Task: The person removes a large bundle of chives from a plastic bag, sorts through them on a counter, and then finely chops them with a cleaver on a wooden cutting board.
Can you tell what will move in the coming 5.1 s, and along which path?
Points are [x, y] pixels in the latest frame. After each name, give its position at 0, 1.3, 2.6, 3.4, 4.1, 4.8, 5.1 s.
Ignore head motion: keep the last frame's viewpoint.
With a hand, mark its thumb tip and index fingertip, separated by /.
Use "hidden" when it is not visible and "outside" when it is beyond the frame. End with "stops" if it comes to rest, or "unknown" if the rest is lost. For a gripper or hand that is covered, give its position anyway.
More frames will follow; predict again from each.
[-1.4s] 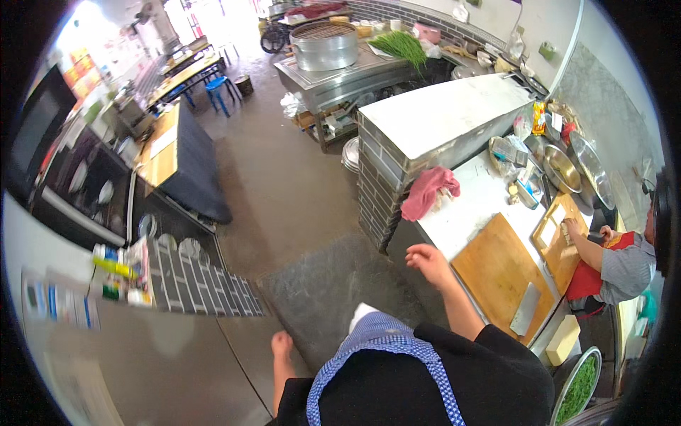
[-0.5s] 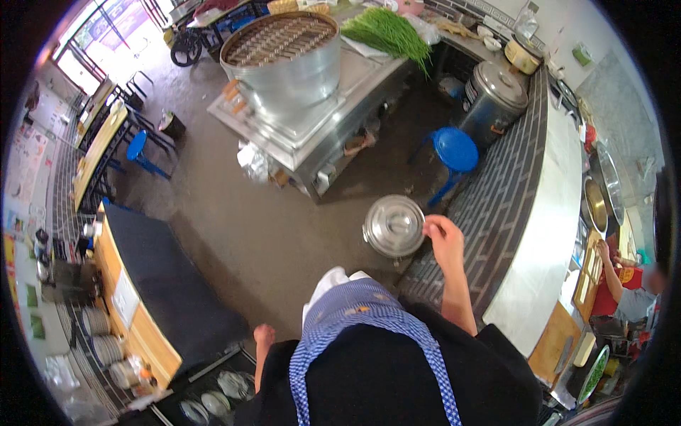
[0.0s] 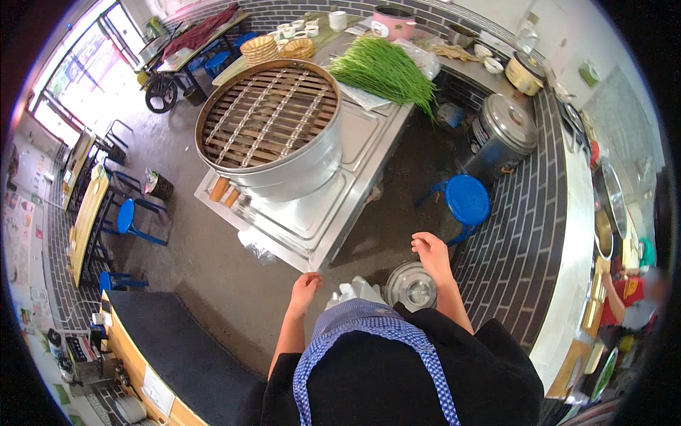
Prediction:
large bundle of green chives: [385, 72] [385, 72] [381, 54] [372, 62] [373, 59] [374, 57] [371, 62]
translucent plastic bag with red print: [368, 96] [368, 96] [392, 48] [384, 58] [387, 55] [390, 64] [386, 70]
left hand: [318, 277]/[320, 273] [371, 122]/[364, 123] [382, 55]/[374, 65] [376, 74]/[366, 81] stops
right hand: [417, 243]/[414, 237] [390, 111]/[387, 108] [390, 62]/[386, 60] [384, 79]/[376, 77] [387, 71]/[387, 71] [401, 62]/[398, 59] [396, 68]/[401, 71]

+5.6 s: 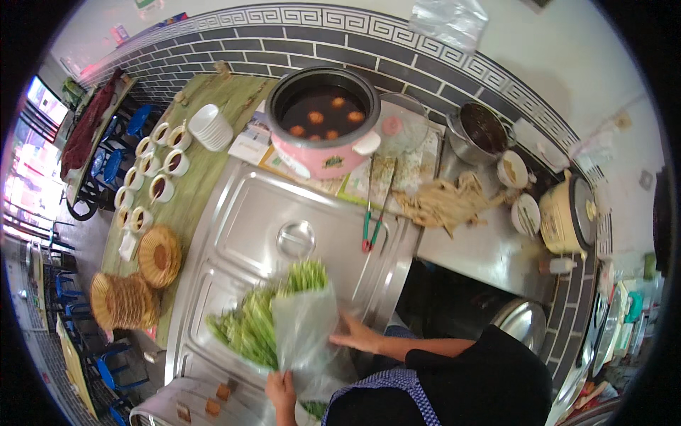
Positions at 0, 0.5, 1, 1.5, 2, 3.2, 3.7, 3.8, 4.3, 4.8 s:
large bundle of green chives: [271, 325] [271, 353] [249, 376] [272, 355] [275, 330] [277, 326] [275, 327] [281, 327] [306, 329] [303, 302]
translucent plastic bag with red print: [306, 335] [316, 404] [320, 405] [324, 406] [324, 345] [317, 319] [322, 319] [335, 315] [367, 318] [365, 301]
left hand: [288, 372]/[284, 378] [291, 402]/[281, 399] [286, 402]/[279, 402] [286, 398]/[281, 401] [296, 372]/[291, 376] [299, 354]/[285, 363] [286, 357]/[269, 370] [268, 354]/[258, 365] [265, 359]/[264, 359] [284, 370]/[276, 367]
right hand: [332, 334]/[332, 308] [348, 295]/[353, 301] [348, 303]/[355, 310] [346, 301]/[352, 305] [341, 291]/[340, 294] [338, 304]/[326, 312] [339, 294]/[327, 303] [341, 292]/[328, 301] [348, 279]/[338, 289] [337, 274]/[332, 284]

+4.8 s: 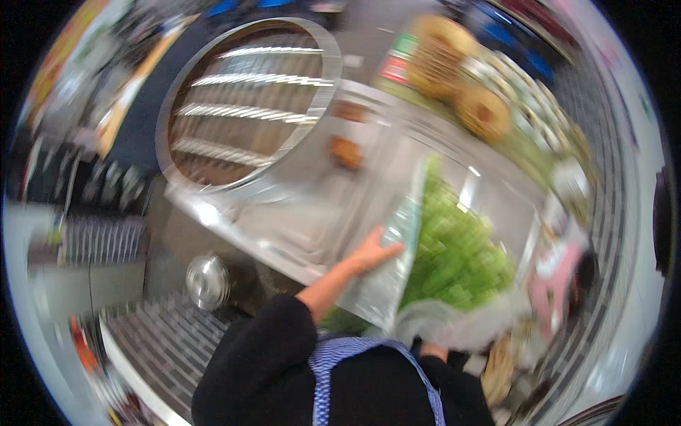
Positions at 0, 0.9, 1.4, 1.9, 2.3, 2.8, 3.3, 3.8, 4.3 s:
large bundle of green chives: [447, 261] [100, 306] [122, 384] [148, 383] [148, 387] [147, 395] stops
translucent plastic bag with red print: [447, 319] [150, 282] [111, 365] [122, 367] [105, 348] [114, 346] [107, 342] [111, 349] [111, 351]
left hand: [402, 248]/[385, 228] [136, 328]/[136, 320] [136, 411]/[142, 408] [163, 420]/[166, 413] [184, 421]/[186, 421] [166, 377]/[164, 377] [117, 341]/[116, 340] [120, 337]/[120, 349] [115, 329]/[117, 343]
right hand: [453, 286]/[441, 279] [190, 226]/[197, 216] [108, 359]/[107, 354] [122, 367]/[119, 362] [116, 344]/[112, 344] [125, 339]/[122, 344] [119, 323]/[117, 334] [103, 319]/[104, 326] [121, 362]/[129, 372]

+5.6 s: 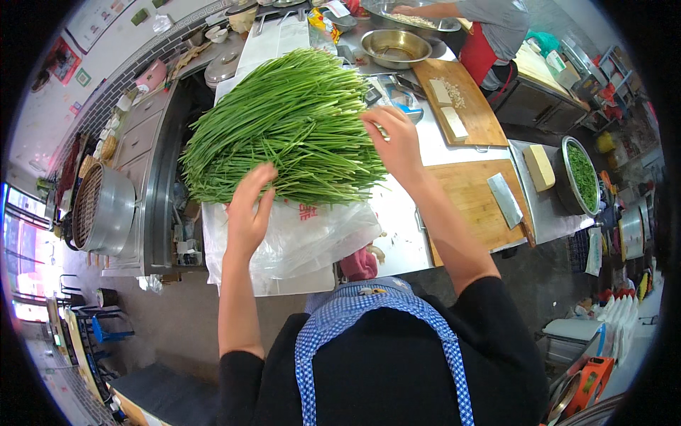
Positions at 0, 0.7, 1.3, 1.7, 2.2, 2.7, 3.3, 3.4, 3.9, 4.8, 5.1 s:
left hand: [273, 192]/[272, 170] [287, 168]/[283, 142] [288, 167]/[282, 142] [287, 168]/[282, 144] [279, 182]/[281, 158] [284, 157]/[281, 148] [262, 149]/[260, 150] [259, 149]/[257, 150] [252, 204]/[249, 196] [292, 245]/[296, 231] [273, 238]/[293, 210]
right hand: [368, 123]/[367, 117] [345, 121]/[347, 117] [357, 107]/[358, 105] [478, 210]/[479, 215] [507, 276]/[517, 269] [424, 225]/[423, 230] [422, 238]/[420, 242] [422, 239]/[420, 242] [423, 243]/[420, 247] [416, 247]/[413, 249] [389, 216]/[387, 208]

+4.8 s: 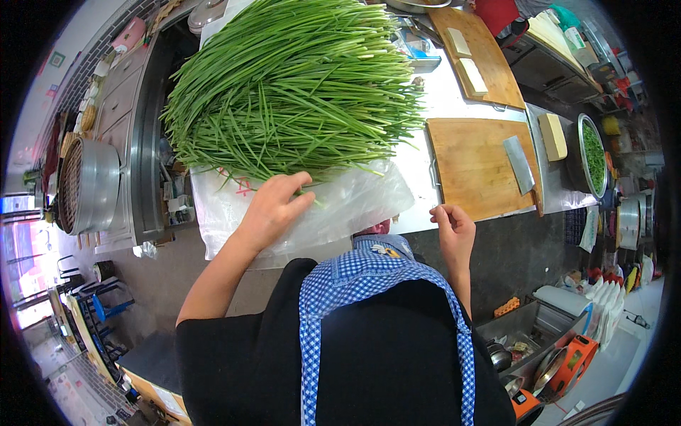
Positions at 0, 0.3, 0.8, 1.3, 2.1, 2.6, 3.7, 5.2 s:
small bunch of green chives: [266, 176] [269, 181] [269, 175] [276, 172] [280, 180] [279, 181] [271, 180] [273, 177]
left hand: [303, 206]/[309, 191] [281, 199]/[305, 166] [303, 199]/[321, 174] [304, 195]/[325, 176] [299, 193]/[319, 172] [288, 190]/[318, 158] [308, 195]/[316, 180] [310, 196]/[318, 173]
right hand: [439, 211]/[435, 212] [420, 180]/[419, 170] [350, 193]/[340, 178] [353, 149]/[352, 124] [382, 157]/[378, 143] [356, 175]/[350, 156] [331, 114]/[324, 107] [329, 161]/[326, 160]

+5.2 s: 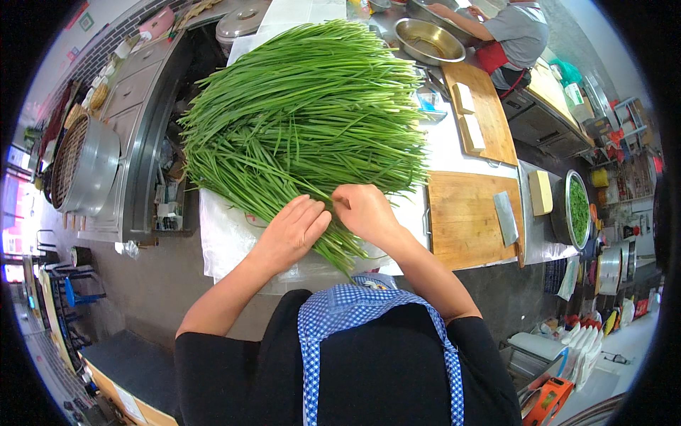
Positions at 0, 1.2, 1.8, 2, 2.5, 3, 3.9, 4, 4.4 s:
left hand: [314, 231]/[326, 211] [314, 227]/[323, 205] [312, 228]/[325, 203] [313, 228]/[325, 203] [310, 227]/[326, 202] [297, 231]/[326, 213] [306, 235]/[337, 210] stops
right hand: [337, 201]/[334, 199] [326, 151]/[325, 147] [324, 146]/[323, 145] [324, 130]/[325, 129] [452, 248]/[445, 244] [382, 223]/[381, 205] [395, 200]/[400, 192] [389, 199]/[397, 190] [373, 227]/[378, 217]

